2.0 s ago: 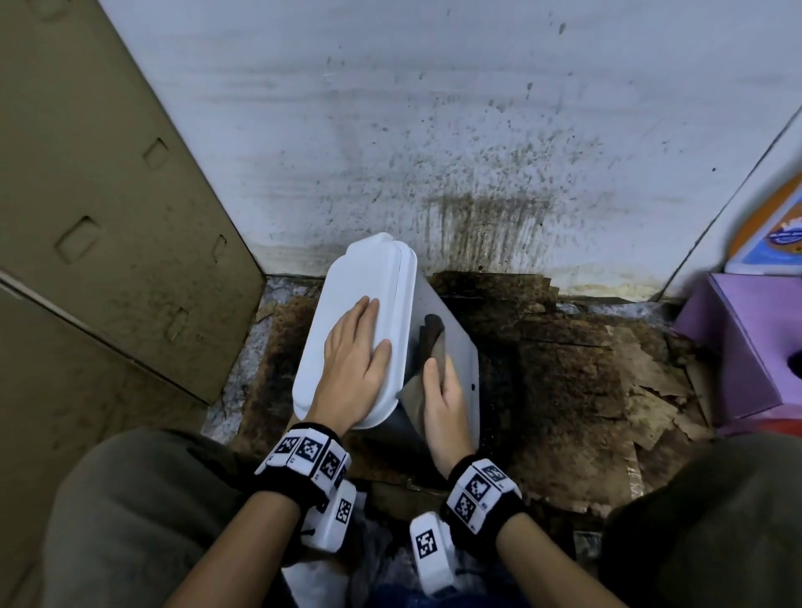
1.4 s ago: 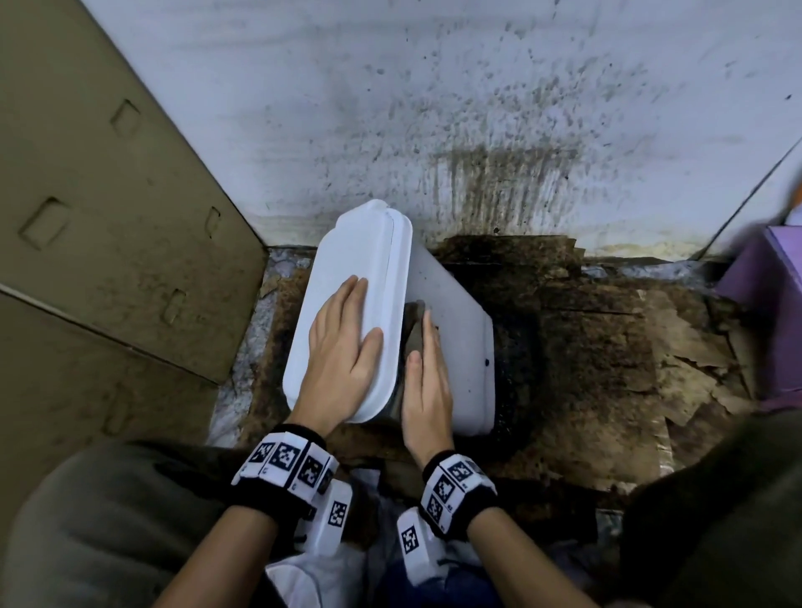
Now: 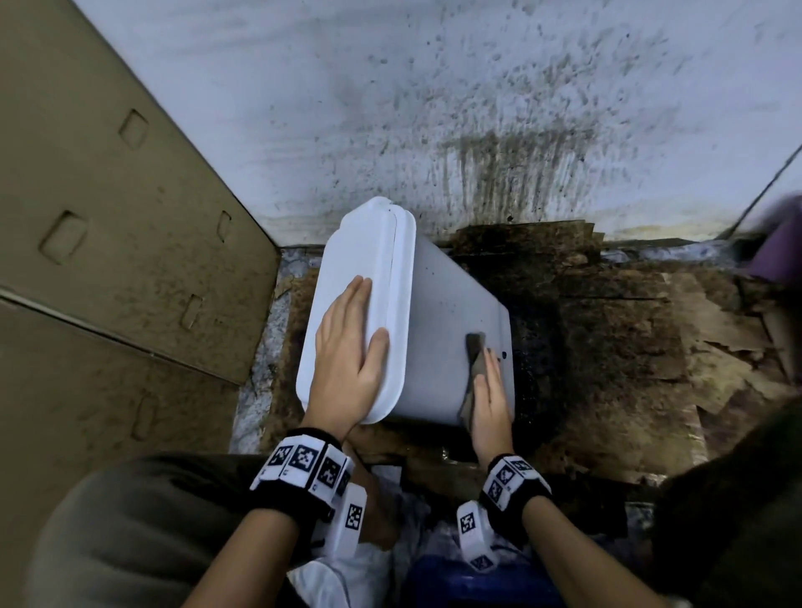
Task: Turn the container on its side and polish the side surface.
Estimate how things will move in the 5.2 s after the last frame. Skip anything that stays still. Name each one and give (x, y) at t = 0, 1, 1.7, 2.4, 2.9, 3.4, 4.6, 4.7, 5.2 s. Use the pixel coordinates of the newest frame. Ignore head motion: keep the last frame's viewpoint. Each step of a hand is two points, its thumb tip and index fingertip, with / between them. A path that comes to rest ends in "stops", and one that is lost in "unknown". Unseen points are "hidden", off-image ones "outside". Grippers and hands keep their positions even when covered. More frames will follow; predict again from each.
dark folded abrasive sheet: (474, 372) (415, 363) (478, 376) (409, 370) (490, 383) (477, 377) (470, 401) (480, 399) (468, 395)
left hand: (380, 326)/(367, 281) (373, 324)/(360, 280) (378, 326)/(365, 282) (369, 328)/(355, 283) stops
right hand: (479, 374)/(483, 348) (423, 367)/(427, 328) (486, 377)/(494, 355) (419, 376)/(421, 335) (497, 385)/(503, 364) (484, 379)/(494, 357) (473, 403)/(488, 370) (483, 400)/(497, 374) (470, 388)/(491, 366)

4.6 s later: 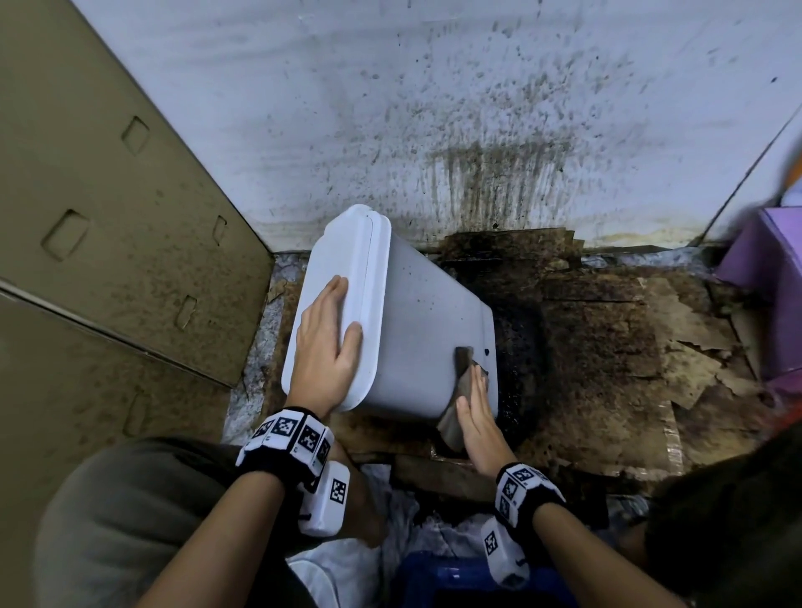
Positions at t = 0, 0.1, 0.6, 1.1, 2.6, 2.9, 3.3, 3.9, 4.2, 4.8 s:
dark folded abrasive sheet: (456, 395) (466, 393) (454, 389) (392, 342) (403, 322) (406, 289) (458, 308) (468, 320) (420, 288) (414, 284)
right hand: (459, 396)/(473, 365) (468, 394)/(482, 369) (456, 381)/(476, 362) (384, 361)/(401, 321) (403, 333)/(414, 296) (405, 296)/(415, 265) (459, 311)/(468, 292) (474, 311)/(479, 294) (425, 285)/(429, 259) (416, 284)/(422, 256)

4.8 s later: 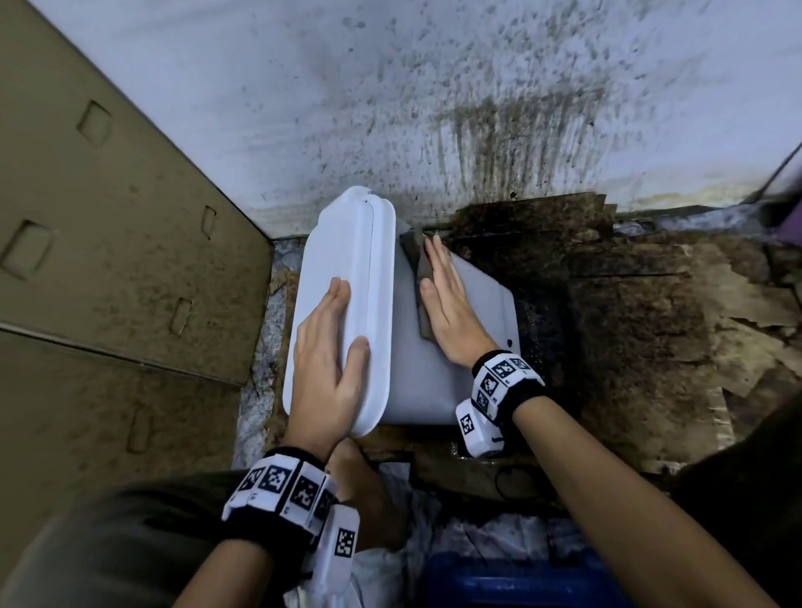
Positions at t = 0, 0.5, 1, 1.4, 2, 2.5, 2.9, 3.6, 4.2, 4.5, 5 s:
dark folded abrasive sheet: (422, 278) (496, 312) (422, 296) (415, 304) (476, 341) (464, 348) (397, 351) (421, 361) (474, 363) (406, 337) (461, 313)
left hand: (360, 332)/(344, 286) (358, 336)/(345, 286) (357, 333)/(342, 285) (363, 333)/(347, 284) (353, 334)/(340, 287) (354, 335)/(340, 286) (354, 333)/(340, 286) (346, 336)/(333, 287) (352, 336)/(339, 286) (355, 333)/(342, 284) (343, 338)/(331, 289)
right hand: (426, 279)/(431, 244) (495, 300)/(506, 287) (424, 296)/(437, 266) (415, 310)/(425, 287) (481, 335)/(488, 309) (475, 339)/(480, 312) (408, 355)/(413, 312) (433, 361)/(432, 323) (483, 356)/(494, 334) (415, 338)/(423, 300) (467, 308)/(472, 281)

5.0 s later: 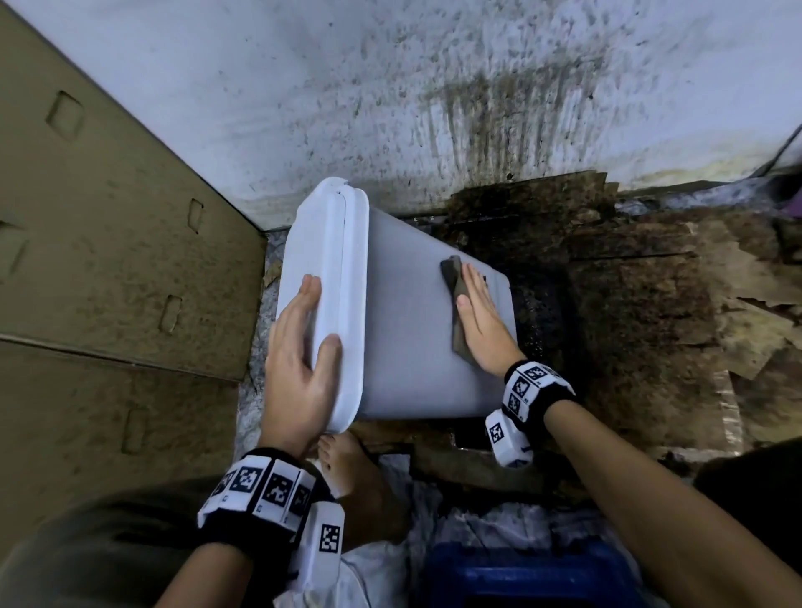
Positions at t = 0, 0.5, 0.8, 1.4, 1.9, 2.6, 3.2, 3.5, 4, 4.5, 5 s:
dark folded abrasive sheet: (456, 302) (495, 303) (478, 306) (384, 367) (477, 377) (396, 373) (477, 374) (484, 378) (394, 371) (457, 369) (482, 376)
left hand: (328, 335)/(314, 284) (331, 335)/(314, 284) (331, 337)/(316, 283) (331, 335)/(317, 284) (331, 335)/(316, 282) (342, 334)/(327, 280) (344, 335)/(328, 281) (347, 333)/(333, 280) (342, 333)/(327, 279) stops
right hand: (462, 297)/(466, 268) (498, 288)/(504, 272) (483, 291)/(493, 272) (387, 370)/(391, 319) (481, 370)/(495, 341) (404, 372)/(419, 326) (478, 375)/(489, 338) (483, 368)/(499, 340) (397, 374)/(411, 324) (462, 373)/(469, 332) (480, 365)/(501, 340)

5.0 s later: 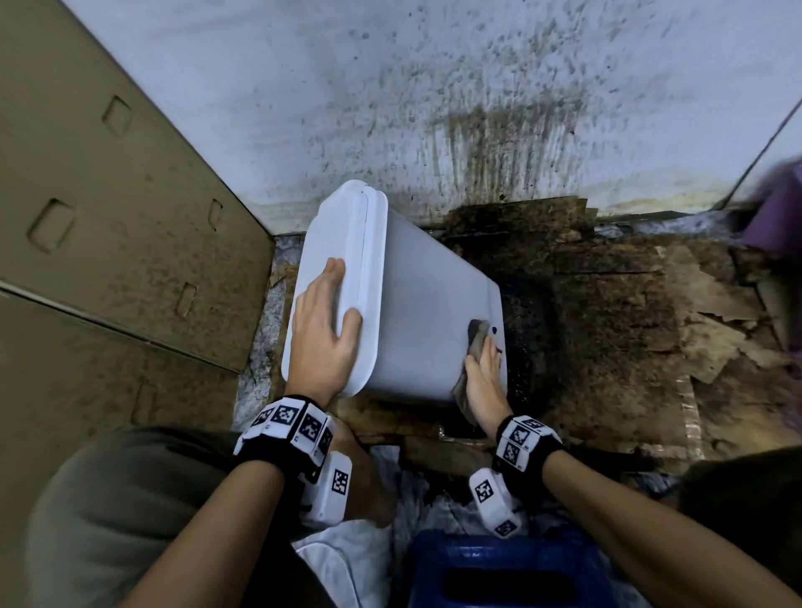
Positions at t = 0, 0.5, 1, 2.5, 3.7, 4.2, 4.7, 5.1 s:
grey plastic container with white lid: (386, 301) (387, 300) (390, 298) (396, 304) (480, 297) (487, 300) (479, 294) (475, 295)
dark folded abrasive sheet: (470, 365) (388, 335) (475, 361) (483, 301) (556, 291) (543, 321) (558, 258) (577, 223)
left hand: (349, 308)/(339, 263) (350, 305)/(341, 261) (364, 306)/(353, 261) (430, 298)/(422, 250) (445, 288)/(420, 310) (439, 274)/(428, 285) (423, 290)/(400, 293) (427, 318)/(435, 329)
right hand: (468, 354)/(488, 335) (389, 340)/(399, 296) (477, 353)/(484, 327) (493, 291)/(476, 283) (555, 278)/(543, 263) (548, 311)/(571, 284) (572, 230)/(591, 219) (582, 203)/(581, 185)

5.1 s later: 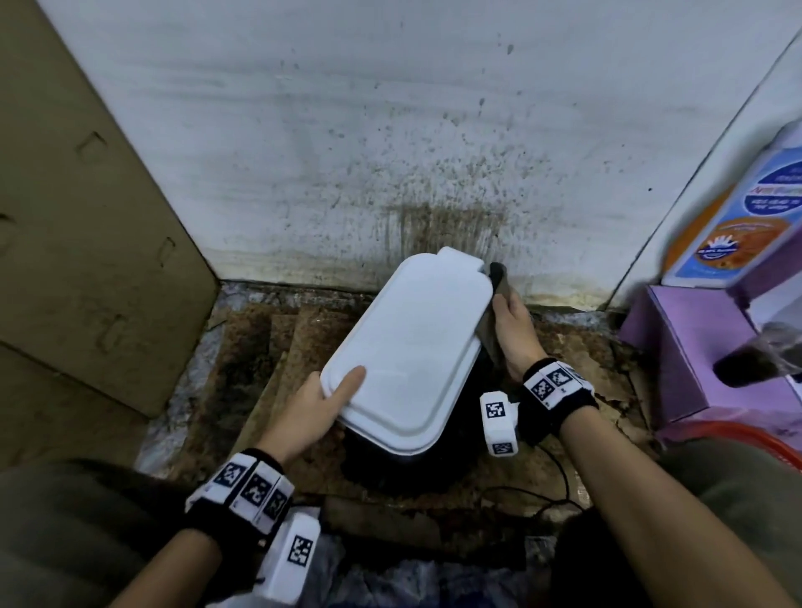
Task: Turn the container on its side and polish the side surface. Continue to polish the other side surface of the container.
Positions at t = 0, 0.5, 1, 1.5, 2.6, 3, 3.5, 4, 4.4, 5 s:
grey plastic container with white lid: (409, 356) (424, 361) (423, 366) (420, 362) (420, 369) (418, 366) (418, 369) (413, 371) (411, 368) (336, 351)
dark folded abrasive sheet: (493, 307) (519, 350) (514, 361) (531, 320) (479, 338) (392, 334) (446, 330) (522, 322) (532, 318) (436, 323)
left hand: (366, 371)/(371, 382) (358, 344)/(350, 337) (351, 331)/(331, 311) (343, 344)/(324, 380) (324, 312)/(328, 324) (320, 316)/(329, 317) (323, 314)/(330, 322) (325, 314)/(332, 326) (325, 310)/(292, 285) (417, 310)/(398, 275)
right hand: (496, 292)/(497, 279) (532, 331)/(536, 319) (537, 344)/(545, 334) (538, 308)/(526, 305) (456, 340)/(466, 307) (368, 354)/(367, 312) (431, 355)/(432, 320) (532, 332)/(532, 318) (535, 323)/(523, 318) (452, 304)/(429, 290)

